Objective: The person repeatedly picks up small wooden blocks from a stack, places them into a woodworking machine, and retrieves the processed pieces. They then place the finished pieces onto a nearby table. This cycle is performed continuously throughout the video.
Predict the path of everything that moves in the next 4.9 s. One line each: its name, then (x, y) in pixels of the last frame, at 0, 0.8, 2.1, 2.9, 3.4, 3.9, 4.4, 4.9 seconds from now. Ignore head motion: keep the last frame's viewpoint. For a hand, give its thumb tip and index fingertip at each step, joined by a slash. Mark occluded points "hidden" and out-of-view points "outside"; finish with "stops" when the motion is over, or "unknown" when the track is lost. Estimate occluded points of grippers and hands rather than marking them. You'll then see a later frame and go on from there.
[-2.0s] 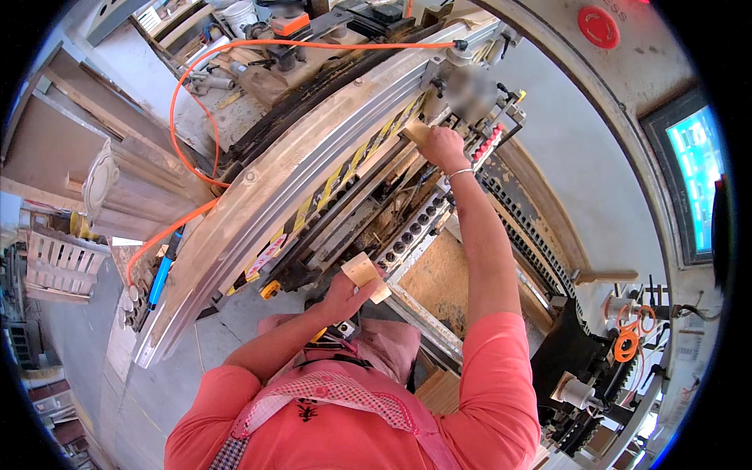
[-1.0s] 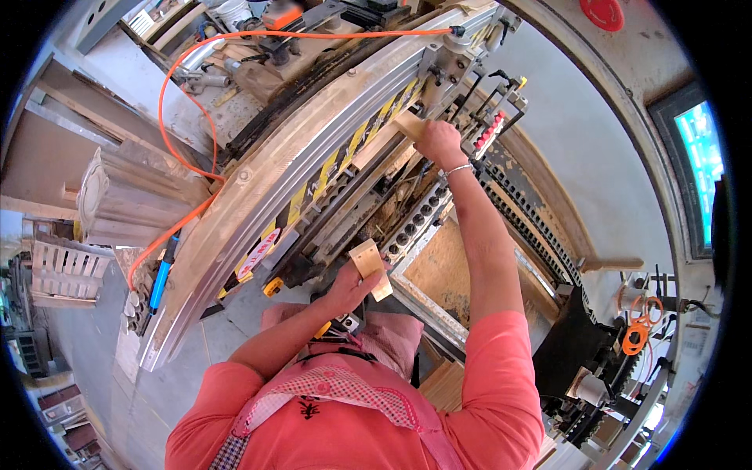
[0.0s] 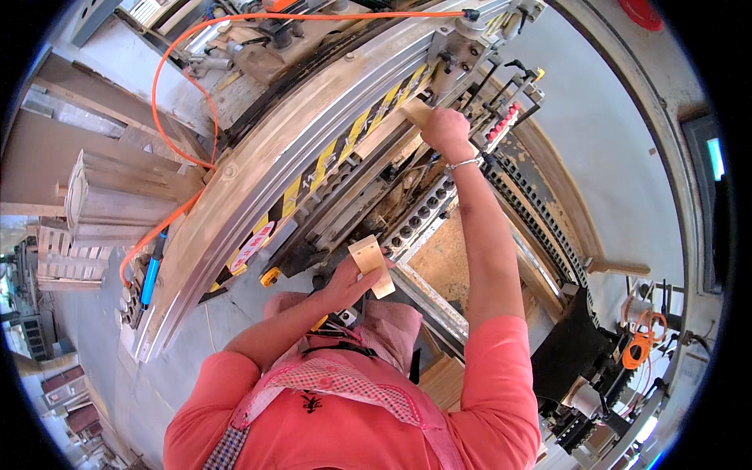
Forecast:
small wooden block: (371, 267) (301, 316) (181, 294) hidden hidden hidden hidden hidden
small wooden block: (421, 115) (430, 116) (437, 138) stops
small wooden block: hidden hidden hidden outside (454, 469) (455, 467) outside (527, 430)
left hand: (378, 271)/(387, 266) (308, 321)/(312, 303) (176, 300)/(179, 297) (200, 328)/(202, 328) (246, 326)/(250, 318) (272, 307)/(277, 299) (266, 286)/(270, 279) (287, 297)/(295, 291)
right hand: (432, 128)/(436, 126) (434, 121)/(439, 115) (431, 373)/(444, 375) outside outside outside outside (512, 439)/(526, 439)

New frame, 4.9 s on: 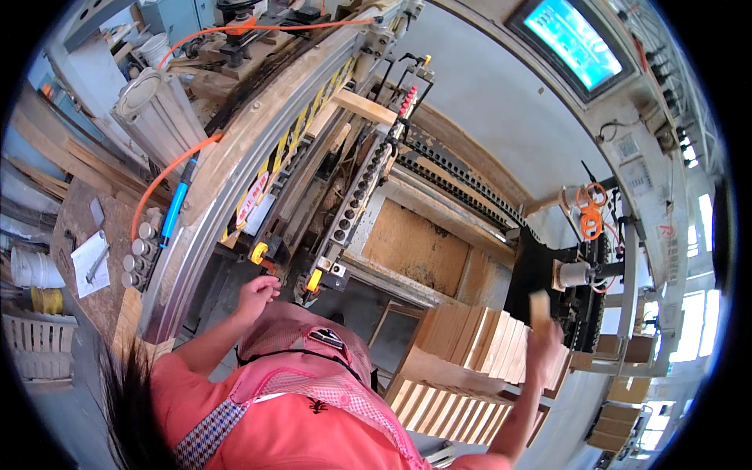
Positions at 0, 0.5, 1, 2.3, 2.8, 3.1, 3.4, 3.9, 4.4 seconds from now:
small wooden block: (365, 108) (358, 107) (363, 106) (318, 225) (318, 227) (320, 227) (320, 225) stops
small wooden block: (539, 317) (363, 106) (364, 106) (356, 110) (353, 108) stops
left hand: (271, 288)/(276, 281) (290, 278)/(292, 269) (334, 215)/(332, 202) (322, 230)/(322, 217) (321, 231)/(322, 220) (324, 232)/(325, 221) (324, 231)/(325, 219) (327, 231)/(327, 221) (331, 228)/(334, 220)
right hand: (532, 333)/(543, 324) (375, 116)/(380, 110) (378, 121)/(382, 111) (365, 123)/(377, 114) (362, 121)/(374, 115) (359, 119)/(370, 114) stops

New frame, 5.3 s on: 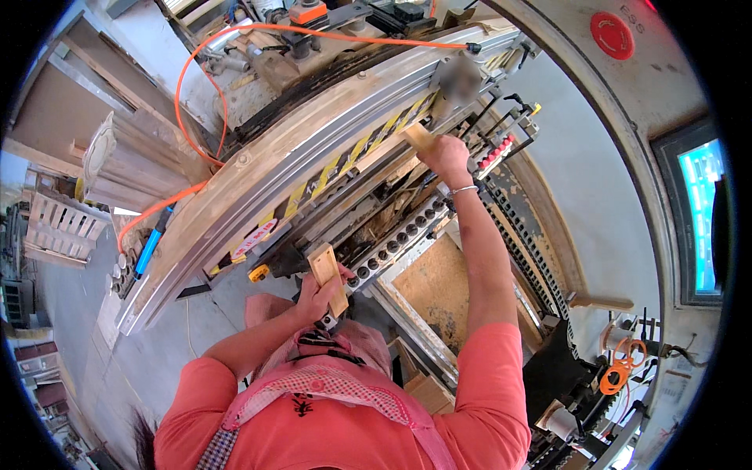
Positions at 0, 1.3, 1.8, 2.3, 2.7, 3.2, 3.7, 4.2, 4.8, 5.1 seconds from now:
small wooden block: (328, 280) (332, 278) (332, 278) (331, 278) (331, 279) (328, 278) (328, 278) (326, 279) (253, 330) (161, 332)
left hand: (337, 277)/(346, 274) (340, 275)/(347, 267) (339, 274)/(348, 268) (340, 274)/(348, 269) (340, 273)/(348, 271) (336, 273)/(344, 270) (335, 274)/(343, 271) (332, 271)/(341, 268) (248, 329)/(251, 314) (157, 331)/(160, 329)
right hand: (421, 153)/(437, 150) (420, 155)/(438, 150) (420, 154)/(438, 150) (419, 154)/(438, 150) (420, 155)/(438, 151) (427, 150)/(445, 148) (427, 151)/(445, 146) (428, 148)/(446, 146) (435, 144)/(454, 138) (448, 152)/(464, 138)

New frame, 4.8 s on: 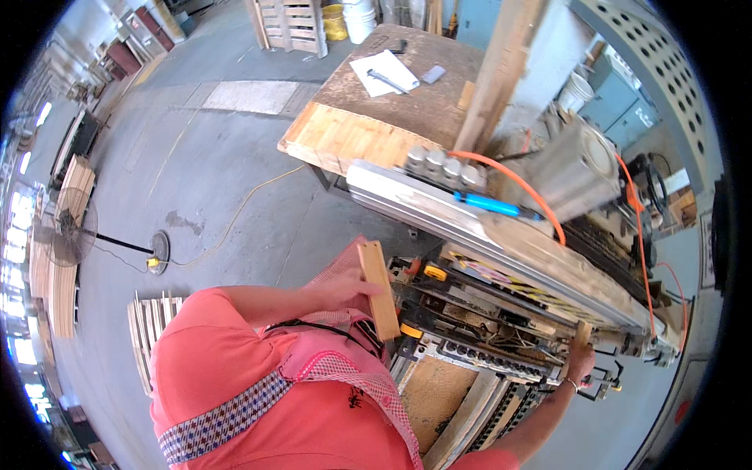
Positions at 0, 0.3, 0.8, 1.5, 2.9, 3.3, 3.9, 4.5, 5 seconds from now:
small wooden block: (378, 290) (286, 172) (306, 140) (314, 151) hidden hidden hidden hidden hidden
small wooden block: hidden hidden hidden hidden (233, 459) outside outside (477, 443) (579, 337)
left hand: (382, 287)/(389, 278) (286, 168)/(287, 169) (303, 135)/(304, 134) (323, 135)/(326, 131) (304, 177)/(306, 177) (318, 202)/(320, 203) (332, 226)/(335, 225) (399, 317)/(402, 323) (431, 323)/(438, 324)
right hand: (573, 339)/(581, 349) (572, 352)/(585, 356) (461, 418)/(469, 426) (422, 440)/(431, 445) (229, 448)/(228, 449) (218, 464)/(219, 468) outside (452, 453)/(466, 462) (566, 352)/(574, 357)

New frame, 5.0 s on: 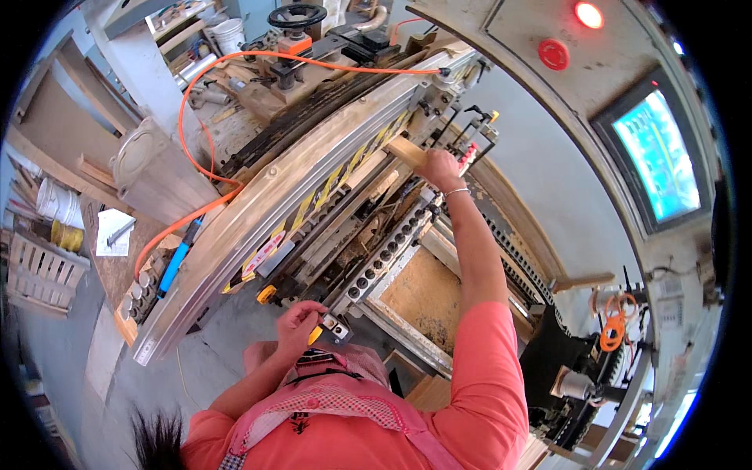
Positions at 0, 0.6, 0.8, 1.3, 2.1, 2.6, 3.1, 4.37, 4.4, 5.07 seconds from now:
small wooden block: (408, 156) (395, 237) (382, 263) (344, 287) (345, 286) (343, 286) (342, 285) (341, 295) stops
small wooden block: (412, 152) (400, 227) (393, 234) (411, 155) stops
left hand: (316, 314)/(320, 308) (392, 269)/(387, 241) (390, 270)/(385, 251) (351, 288)/(356, 283) (351, 286)/(355, 278) (347, 286)/(350, 278) (342, 284)/(346, 274) (349, 290)/(356, 289) stops
right hand: (419, 171)/(431, 163) (424, 249)/(421, 229) (417, 258)/(415, 238) (416, 176)/(429, 165) (411, 169)/(427, 165) (405, 168)/(423, 162) stops

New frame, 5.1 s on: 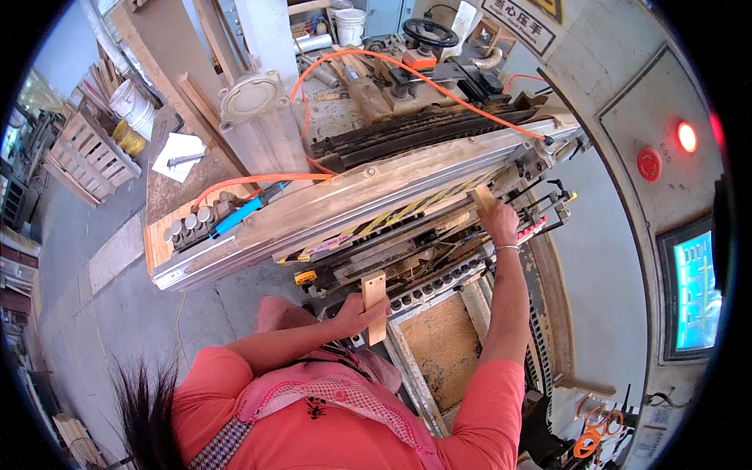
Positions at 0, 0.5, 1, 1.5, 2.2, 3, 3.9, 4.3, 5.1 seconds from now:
small wooden block: (375, 307) (375, 307) (370, 307) (371, 305) (370, 305) (369, 305) (370, 306) (372, 307) (323, 313)
left hand: (386, 303)/(386, 309) (385, 302)/(385, 309) (380, 300)/(382, 309) (380, 299)/(381, 310) (379, 299)/(380, 309) (378, 300)/(380, 307) (379, 299)/(381, 310) (382, 301)/(383, 310) (324, 303)/(334, 297)

